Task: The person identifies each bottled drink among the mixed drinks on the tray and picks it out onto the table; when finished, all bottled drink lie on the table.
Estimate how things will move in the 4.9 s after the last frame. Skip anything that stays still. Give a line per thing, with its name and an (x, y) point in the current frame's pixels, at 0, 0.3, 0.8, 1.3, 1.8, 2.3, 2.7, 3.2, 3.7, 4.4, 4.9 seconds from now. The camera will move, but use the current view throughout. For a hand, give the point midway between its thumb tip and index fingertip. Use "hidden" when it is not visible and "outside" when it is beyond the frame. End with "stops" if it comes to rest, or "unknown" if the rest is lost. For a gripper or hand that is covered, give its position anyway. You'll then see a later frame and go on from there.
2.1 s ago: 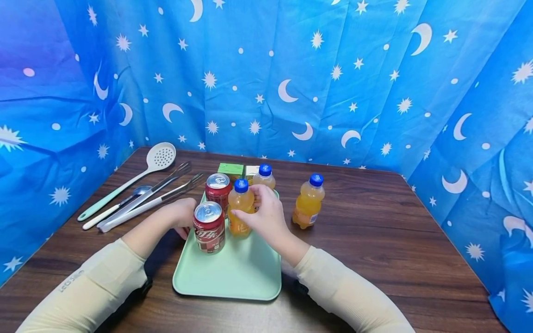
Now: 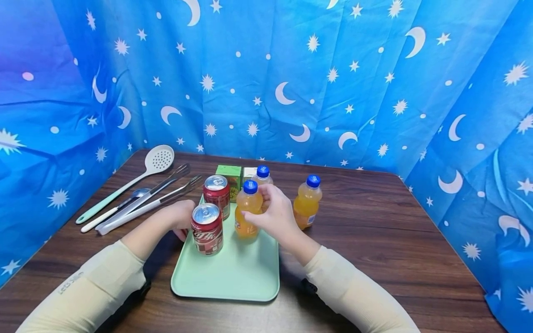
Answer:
orange soda bottle with blue cap: (248, 213) (250, 213) (254, 214) (258, 215) (263, 215) (270, 214) (276, 213) (285, 214) (293, 216) (300, 217) (303, 219)
right hand: (254, 200) (255, 201) (258, 202) (262, 203) (268, 204) (275, 203) (282, 203) (291, 203) (298, 205) (306, 206) (309, 208)

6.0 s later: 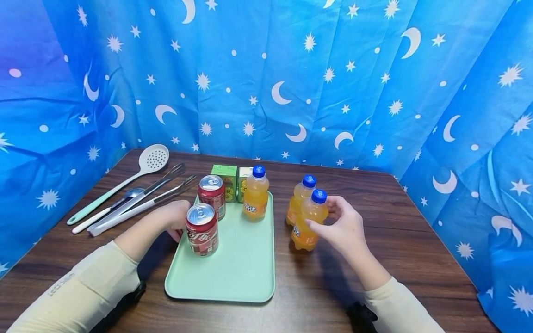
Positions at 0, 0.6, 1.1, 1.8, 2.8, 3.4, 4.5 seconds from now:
orange soda bottle with blue cap: (310, 222) (317, 222) (324, 221) (334, 219) (339, 212) stops
right hand: (319, 210) (325, 210) (332, 209) (343, 207) (347, 201) stops

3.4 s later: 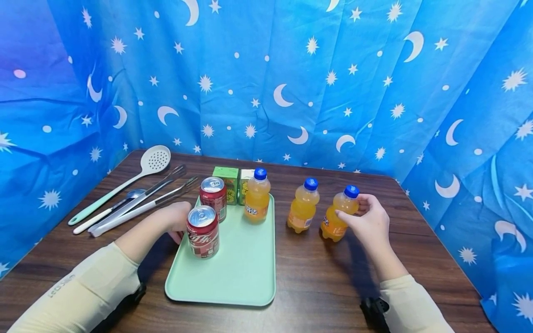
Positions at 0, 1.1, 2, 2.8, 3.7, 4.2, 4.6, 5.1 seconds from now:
right hand: (350, 203) (350, 202) (349, 202) (353, 199) (371, 196) (366, 195) (355, 192) (337, 187)

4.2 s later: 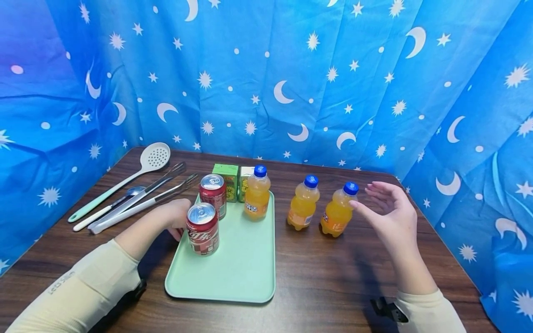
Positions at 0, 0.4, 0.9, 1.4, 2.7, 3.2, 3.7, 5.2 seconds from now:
right hand: (366, 193) (355, 190) (338, 185) (323, 184) (301, 184) (289, 181) (281, 180) (270, 179)

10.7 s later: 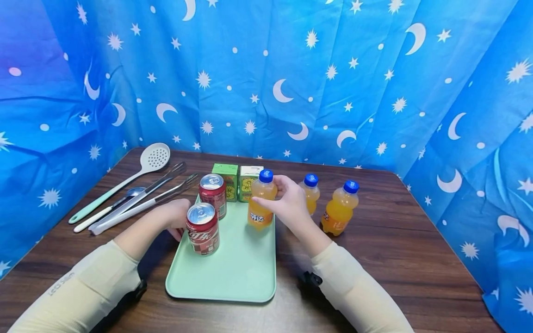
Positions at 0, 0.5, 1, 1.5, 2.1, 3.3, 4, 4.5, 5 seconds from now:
orange soda bottle with blue cap: (262, 201) (266, 207) (272, 211) (276, 215) (284, 219) (301, 229) (306, 239) (307, 240) (309, 242)
right hand: (265, 187) (269, 193) (274, 198) (279, 201) (288, 206) (305, 214) (309, 224) unknown

